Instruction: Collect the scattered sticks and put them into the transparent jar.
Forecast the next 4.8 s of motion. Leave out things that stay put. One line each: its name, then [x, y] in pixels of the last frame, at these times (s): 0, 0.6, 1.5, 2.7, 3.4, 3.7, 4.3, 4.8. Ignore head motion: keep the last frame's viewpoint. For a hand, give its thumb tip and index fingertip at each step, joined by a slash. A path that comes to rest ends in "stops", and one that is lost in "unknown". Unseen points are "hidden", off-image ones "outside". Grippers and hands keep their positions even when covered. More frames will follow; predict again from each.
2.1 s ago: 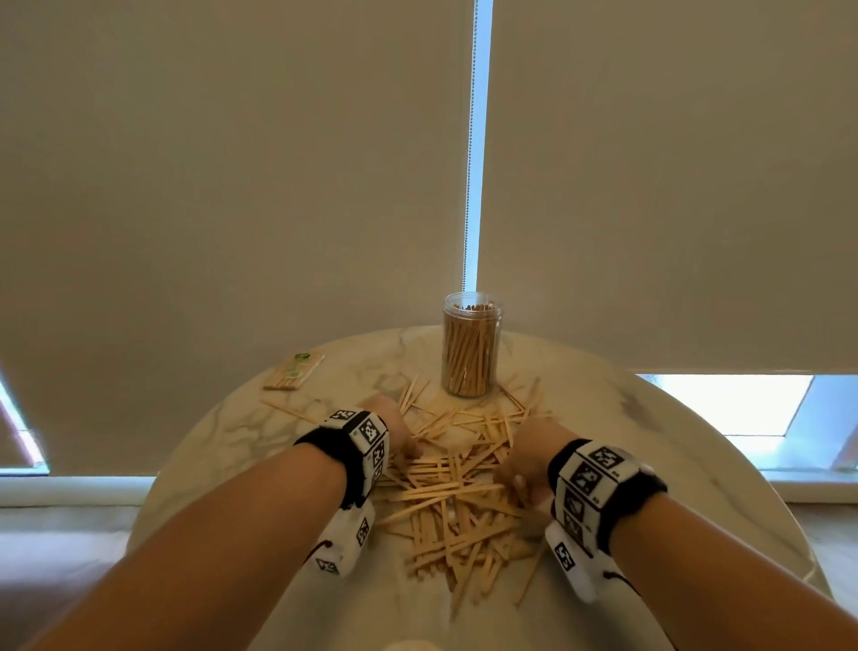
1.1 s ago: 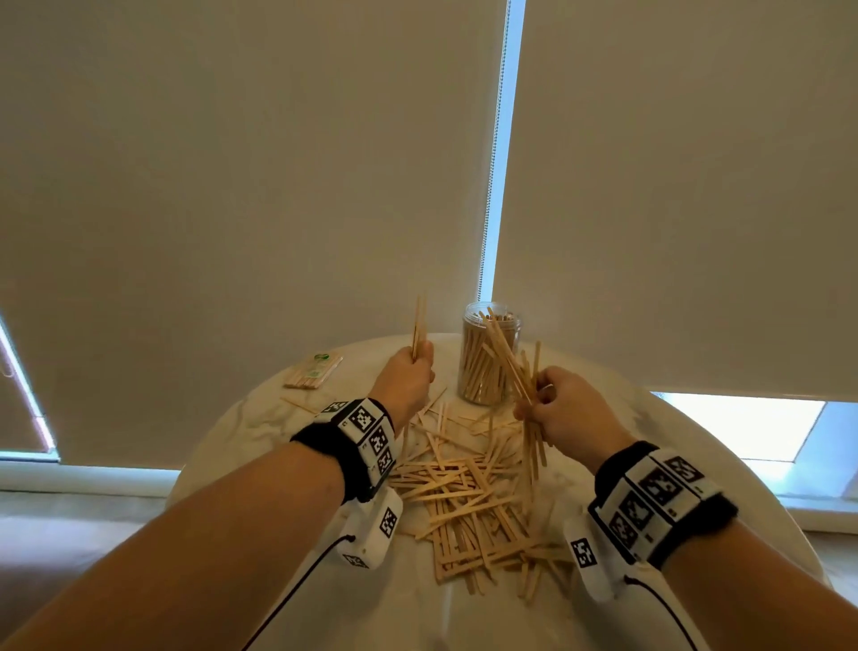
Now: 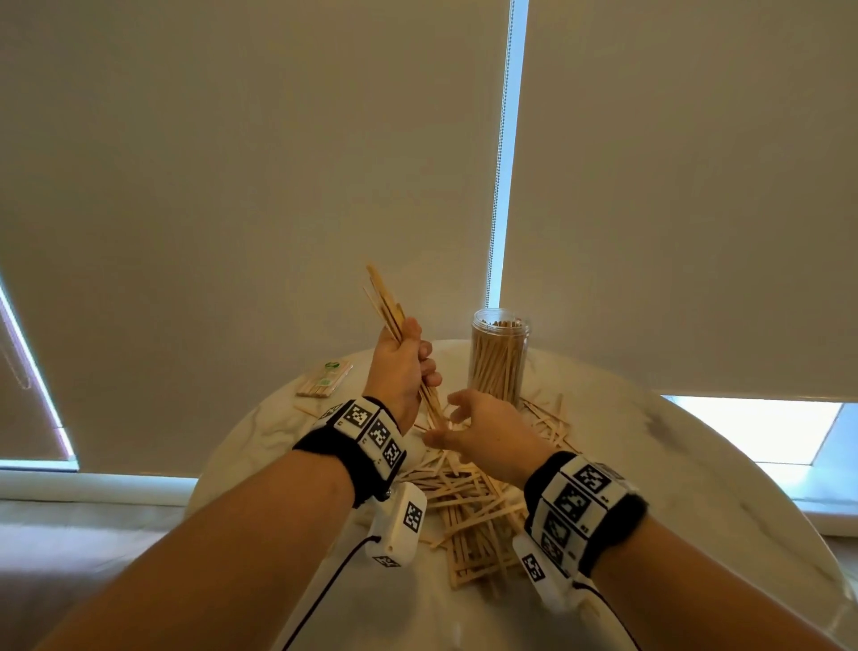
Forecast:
bundle of wooden sticks: [402, 338] [453, 358] [441, 367] [480, 360] [484, 395] [470, 386] [521, 298] [508, 330]
left hand: [410, 320]/[417, 331] [474, 351]/[471, 381] [460, 321]/[458, 352] [460, 287]/[462, 303] [476, 352]/[465, 382] [462, 352]/[471, 379] [492, 333]/[462, 320] [524, 347]/[484, 308]
right hand: [421, 432]/[444, 401] [436, 321]/[473, 309] [461, 338]/[482, 322] [500, 387]/[513, 421] [470, 413]/[490, 414] [481, 362]/[503, 398] [527, 275]/[542, 295] [493, 315]/[510, 312]

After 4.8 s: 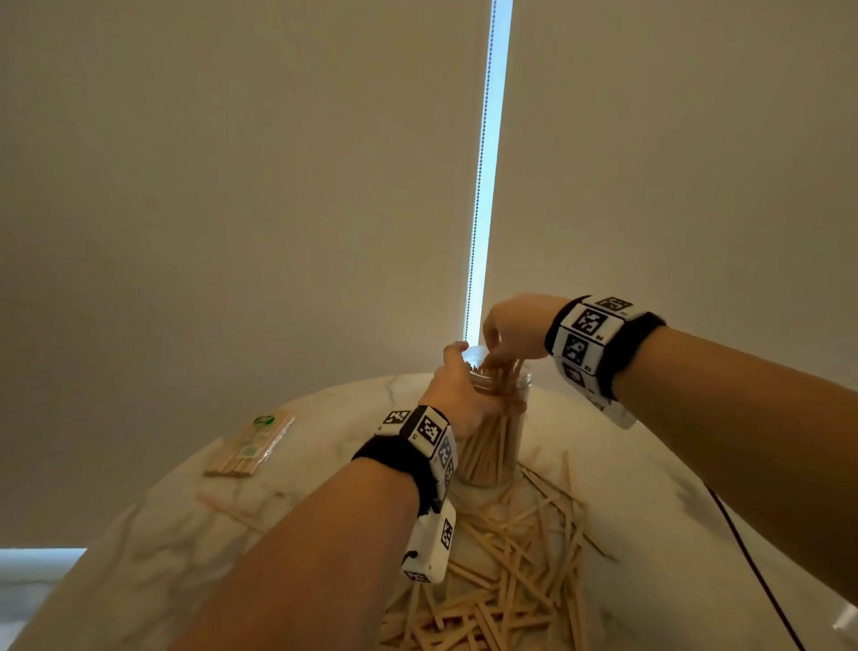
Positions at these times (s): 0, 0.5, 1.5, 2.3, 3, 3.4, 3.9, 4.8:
bundle of wooden sticks: hidden hidden hidden outside outside [444, 634] [430, 603] [452, 597]
left hand: [531, 410]/[469, 345] [531, 410]/[467, 345] [521, 423]/[434, 360] outside outside outside outside [460, 646]/[445, 639]
right hand: [483, 359]/[506, 354] [478, 359]/[483, 362] [494, 343]/[492, 358] outside outside/[474, 633] outside/[466, 613] [481, 644]/[451, 559] outside/[480, 597]

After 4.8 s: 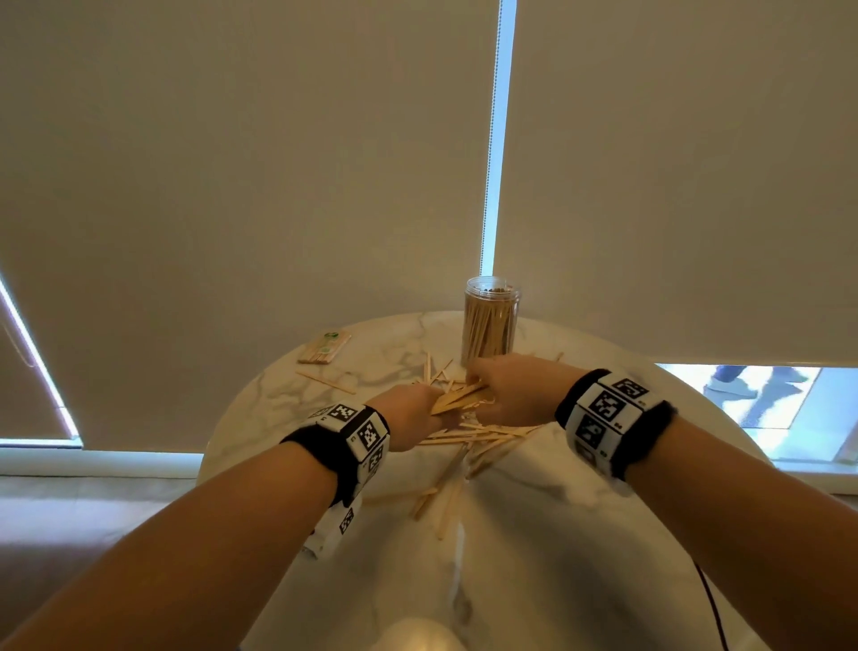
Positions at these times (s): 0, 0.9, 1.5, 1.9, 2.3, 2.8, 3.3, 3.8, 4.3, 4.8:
bundle of wooden sticks: [457, 399] [425, 319] [434, 359] [428, 350] [433, 353] [451, 339] [472, 350] [415, 328] [452, 307] [471, 346]
left hand: [460, 414]/[453, 418] [442, 314]/[454, 340] [461, 339]/[457, 368] [443, 327]/[456, 344] [452, 335]/[464, 342] [478, 337]/[468, 361] [509, 351]/[492, 368] [416, 252]/[419, 288] [470, 257]/[466, 297] [492, 366]/[471, 389]
right hand: [470, 413]/[471, 393] [464, 361]/[462, 388] [484, 348]/[480, 352] [461, 345]/[454, 369] [458, 368]/[450, 365] [432, 292]/[456, 241] [440, 271]/[441, 305] [467, 442]/[462, 455] [439, 414]/[442, 415] [519, 215]/[497, 224]

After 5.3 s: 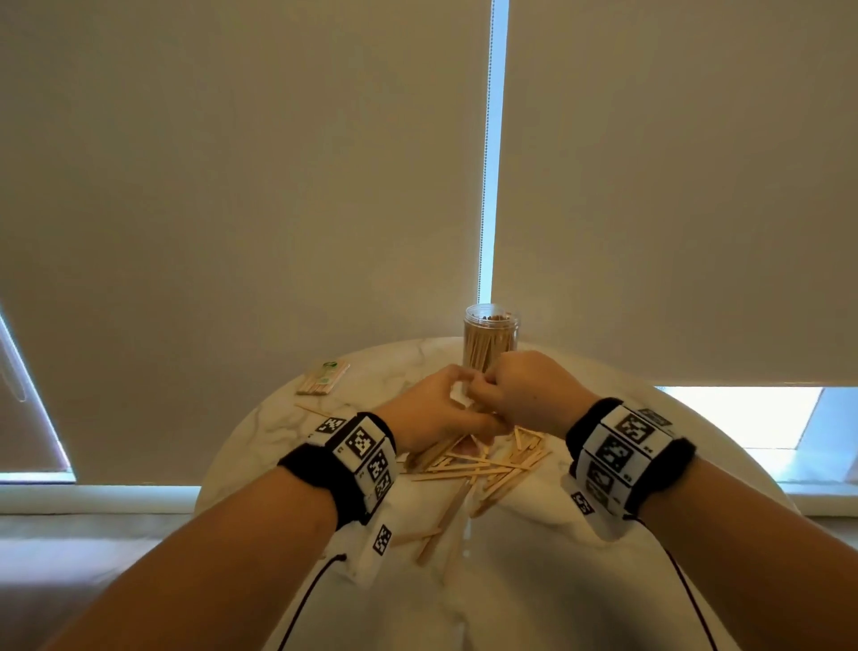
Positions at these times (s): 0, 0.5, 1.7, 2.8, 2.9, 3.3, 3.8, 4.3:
bundle of wooden sticks: [463, 419] [466, 368] [499, 315] [495, 337] [495, 340] stops
left hand: [509, 426]/[484, 385] [427, 314]/[464, 339] [517, 338]/[473, 303] [512, 341]/[468, 305] [512, 341]/[468, 306] [515, 339]/[474, 304] [512, 341]/[469, 306] [496, 436]/[448, 406]
right hand: [468, 378]/[497, 403] [493, 331]/[510, 376] [487, 283]/[505, 285] [484, 315]/[483, 318] [483, 314]/[484, 319] [470, 306]/[480, 313] [477, 304]/[487, 320] [519, 381]/[543, 385]

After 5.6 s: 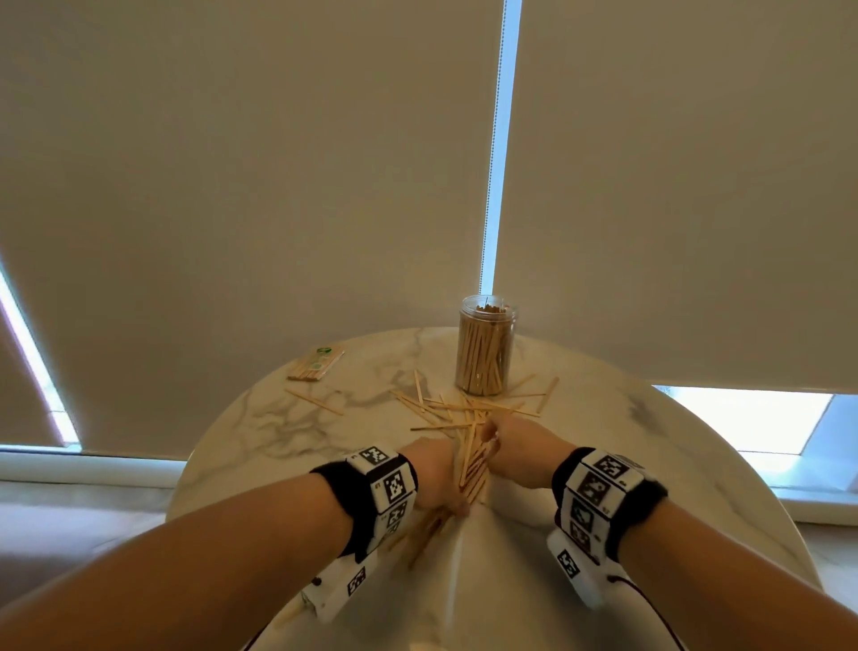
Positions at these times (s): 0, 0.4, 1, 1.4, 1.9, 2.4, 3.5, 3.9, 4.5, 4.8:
bundle of wooden sticks: [471, 463] [474, 467] [468, 449] [463, 410] [406, 370] [453, 353] [417, 372] [450, 373] [411, 386] [375, 476]
left hand: [472, 512]/[454, 472] [458, 499]/[455, 475] [441, 474]/[429, 459] [451, 431]/[435, 446] [408, 385]/[416, 405] [449, 380]/[462, 392] [422, 358]/[432, 375] [479, 381]/[461, 411] [436, 410]/[413, 422] [375, 538]/[353, 527]
right hand: [490, 458]/[481, 439] [481, 474]/[468, 460] [489, 430]/[482, 433] [505, 381]/[502, 388] [525, 366]/[524, 371] [456, 380]/[456, 385] [417, 397]/[422, 398] [456, 295]/[444, 308] [464, 392]/[467, 406] [488, 519]/[487, 520]

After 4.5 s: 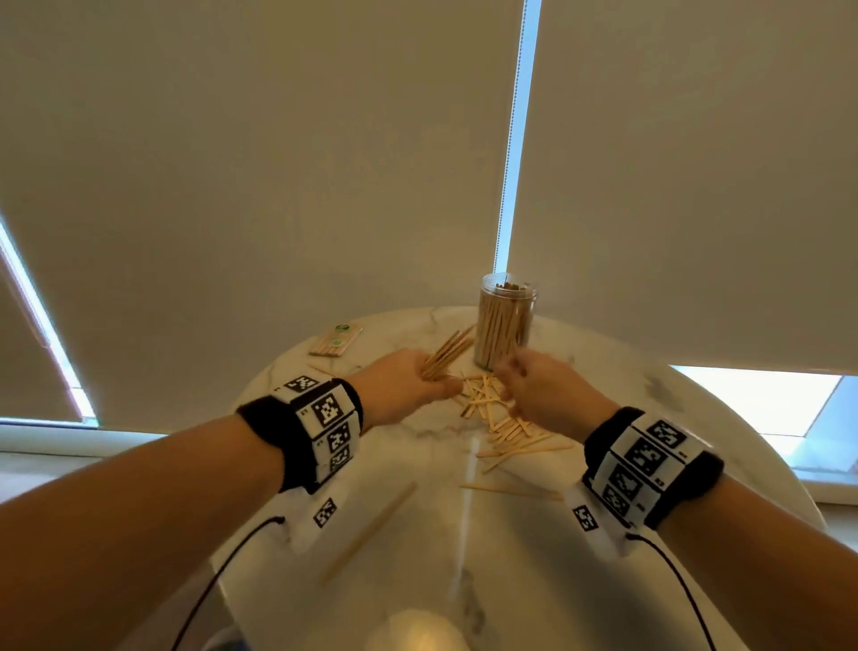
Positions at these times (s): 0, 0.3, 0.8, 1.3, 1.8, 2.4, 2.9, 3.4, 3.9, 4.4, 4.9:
bundle of wooden sticks: [442, 358] [405, 444] [400, 355] [439, 335] [435, 298] [480, 293] [486, 331] [478, 318] [501, 323] [489, 322] [525, 263]
left hand: [467, 381]/[443, 393] [406, 503]/[383, 493] [418, 342]/[428, 341] [428, 308]/[454, 310] [430, 276]/[442, 287] [429, 250]/[447, 259] [472, 281]/[487, 310] [454, 273]/[448, 305] [488, 285]/[488, 315] [470, 298]/[479, 326] [474, 276]/[468, 279]
right hand: [492, 365]/[494, 379] [515, 487]/[512, 488] [495, 370]/[496, 376] [447, 321]/[443, 324] [445, 342]/[453, 336] [493, 313]/[513, 336] [475, 337]/[490, 342] [471, 330]/[491, 329] [488, 332]/[508, 337] [499, 294]/[517, 333] [534, 242]/[559, 275]

